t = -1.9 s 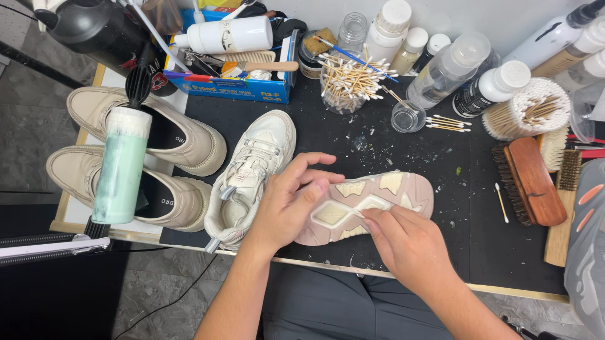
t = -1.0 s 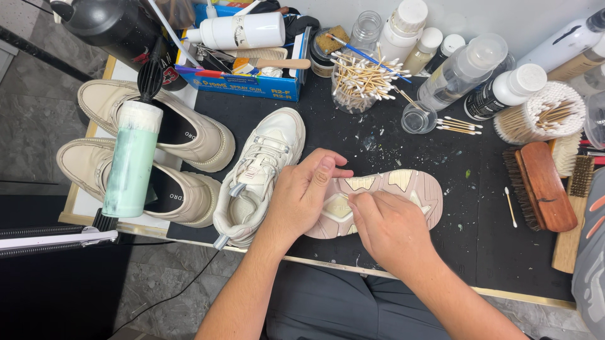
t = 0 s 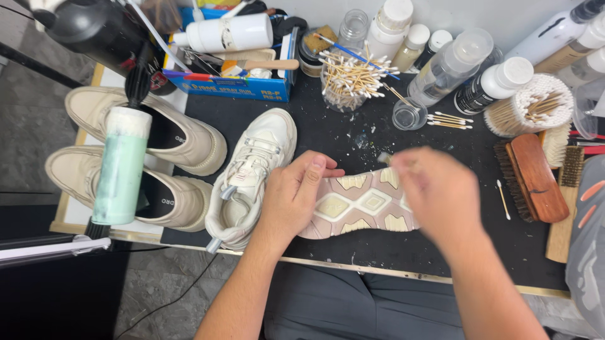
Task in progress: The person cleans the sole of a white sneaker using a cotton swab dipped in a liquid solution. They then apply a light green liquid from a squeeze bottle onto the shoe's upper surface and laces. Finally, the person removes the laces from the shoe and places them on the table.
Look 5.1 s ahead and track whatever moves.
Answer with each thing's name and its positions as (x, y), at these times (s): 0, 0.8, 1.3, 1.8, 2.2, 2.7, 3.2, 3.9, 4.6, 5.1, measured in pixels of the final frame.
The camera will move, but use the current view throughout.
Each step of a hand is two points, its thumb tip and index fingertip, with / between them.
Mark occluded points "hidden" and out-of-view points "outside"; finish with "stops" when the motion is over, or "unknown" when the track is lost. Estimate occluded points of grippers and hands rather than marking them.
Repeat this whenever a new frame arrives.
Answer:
white sneaker with pink sole: (364, 202) (365, 201) (365, 200) (365, 201) (366, 202) (364, 201) (371, 201) (349, 203) stops
wooden cotton swab: (391, 161) (359, 181) (339, 194) (341, 195) (381, 198) (423, 201) (457, 203) hidden hidden hidden
left hand: (321, 157)/(334, 168) (326, 155)/(336, 169) (327, 158)/(336, 169) (324, 157)/(336, 169) (318, 156)/(334, 168) (314, 151)/(334, 165) (373, 206)/(339, 180) (347, 201)/(309, 199) (351, 194)/(321, 169) (349, 195)/(321, 169)
right hand: (396, 171)/(397, 163) (375, 197)/(374, 189) (349, 209)/(347, 200) (346, 202)/(346, 193) (336, 213)/(326, 202) (386, 220)/(384, 211) (455, 206)/(457, 203) (374, 86)/(385, 51) (448, 133)/(450, 127) (451, 137)/(457, 134)

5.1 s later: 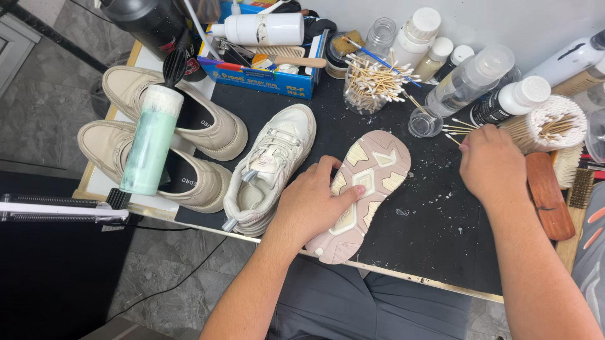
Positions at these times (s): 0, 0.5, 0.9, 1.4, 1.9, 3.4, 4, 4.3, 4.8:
wooden cotton swab: (459, 144) (453, 144) (438, 121) (438, 151) (369, 245) (355, 241) (351, 240) (351, 240) (354, 244)
right hand: (462, 148)/(468, 145) (454, 153)/(459, 149) (435, 126)/(440, 126) (440, 160)/(435, 154) (373, 253)/(375, 245) (364, 251)/(365, 239) (359, 254)/(357, 238) (360, 253)/(359, 241) (362, 258)/(361, 247)

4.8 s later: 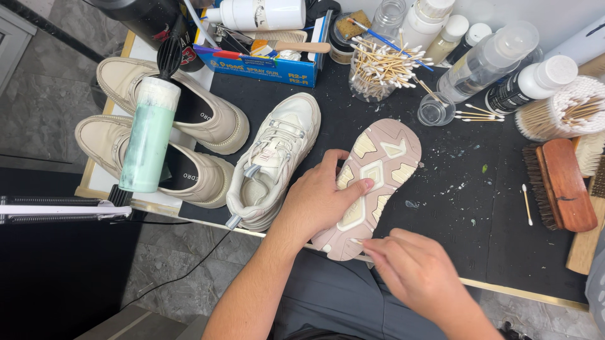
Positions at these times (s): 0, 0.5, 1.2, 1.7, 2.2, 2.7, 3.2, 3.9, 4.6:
wooden cotton swab: (365, 245) (372, 242) (381, 245) (370, 248) (364, 249) (378, 260) (372, 255) (458, 122) (389, 247)
right hand: (371, 255)/(371, 244) (375, 249)/(373, 240) (387, 251)/(386, 242) (377, 256)/(376, 246) (370, 260)/(368, 247) (378, 266)/(377, 253) (376, 263)/(375, 254) (450, 119)/(453, 120) (384, 250)/(385, 238)

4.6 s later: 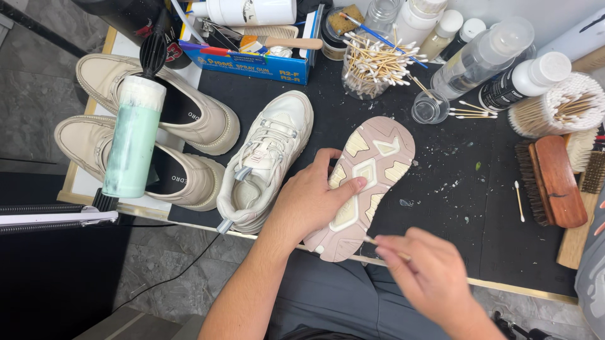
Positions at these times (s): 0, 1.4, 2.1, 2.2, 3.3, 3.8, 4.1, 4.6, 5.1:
wooden cotton swab: (386, 247) (365, 252) (365, 249) (363, 251) (370, 250) (368, 250) (367, 255) (365, 259) (360, 256)
right hand: (381, 250)/(381, 239) (363, 256)/(365, 246) (365, 256)/(367, 247) (364, 258)/(367, 248) (368, 256)/(370, 247) (363, 252)/(367, 243) (363, 258)/(366, 248) (361, 263)/(362, 252) (361, 265)/(364, 255)

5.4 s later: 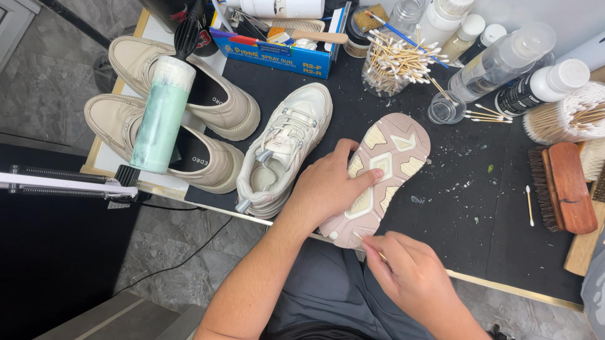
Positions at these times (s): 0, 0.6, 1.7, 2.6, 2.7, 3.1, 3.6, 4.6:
wooden cotton swab: (371, 245) (382, 258) (441, 218) hidden hidden hidden hidden hidden
wooden cotton swab: (492, 121) (492, 121) (492, 121) (492, 121) (490, 119) (489, 125) (474, 115) (407, 235)
left hand: (381, 174)/(353, 148) (379, 174)/(351, 146) (376, 172)/(350, 146) (373, 167)/(347, 142) (374, 165)/(348, 140) (374, 165)/(348, 141) (372, 167)/(346, 143) (373, 159)/(339, 120)
right hand: (368, 252)/(372, 244) (372, 256)/(377, 250) (439, 215)/(438, 212) (494, 123)/(494, 112) (491, 124)/(491, 115) (488, 126)/(491, 125) (472, 120)/(468, 108) (409, 242)/(412, 233)

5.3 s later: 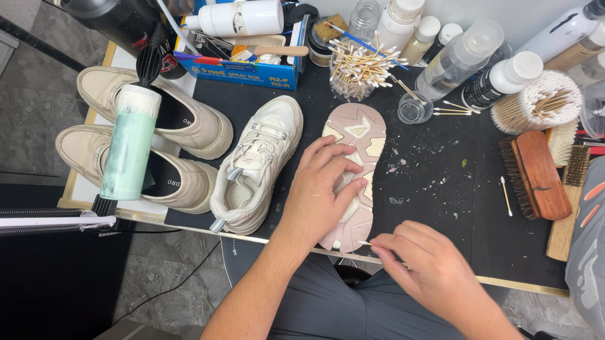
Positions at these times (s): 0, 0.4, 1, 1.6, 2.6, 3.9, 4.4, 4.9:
wooden cotton swab: (372, 245) (386, 244) (373, 246) (430, 134) (383, 245) (372, 244) (368, 244) (369, 250)
right hand: (375, 253)/(378, 242) (383, 251)/(386, 241) (373, 254)/(374, 244) (431, 138)/(434, 136) (383, 250)/(385, 241) (372, 253)/(376, 244) (371, 250)/(373, 245) (371, 258)/(374, 250)

